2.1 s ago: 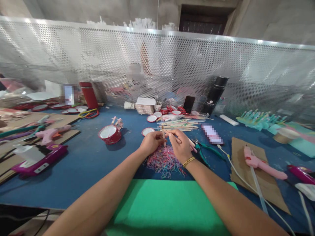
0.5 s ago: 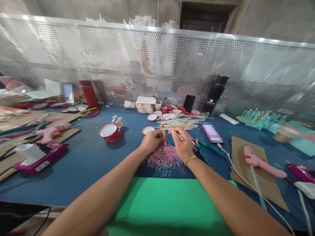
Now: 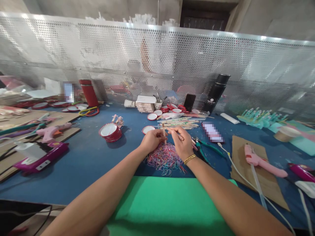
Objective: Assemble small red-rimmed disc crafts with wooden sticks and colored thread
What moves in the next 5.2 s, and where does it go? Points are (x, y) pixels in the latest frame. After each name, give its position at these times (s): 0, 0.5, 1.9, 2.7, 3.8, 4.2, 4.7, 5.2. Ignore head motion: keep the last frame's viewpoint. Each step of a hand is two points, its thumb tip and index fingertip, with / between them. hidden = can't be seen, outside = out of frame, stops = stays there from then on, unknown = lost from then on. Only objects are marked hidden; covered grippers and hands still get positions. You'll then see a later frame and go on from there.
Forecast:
right hand: (173, 131)/(169, 132) (172, 131)/(168, 132) (175, 129)/(172, 127) (175, 129)/(172, 124) (170, 131)/(168, 130) (169, 132)/(167, 131) stops

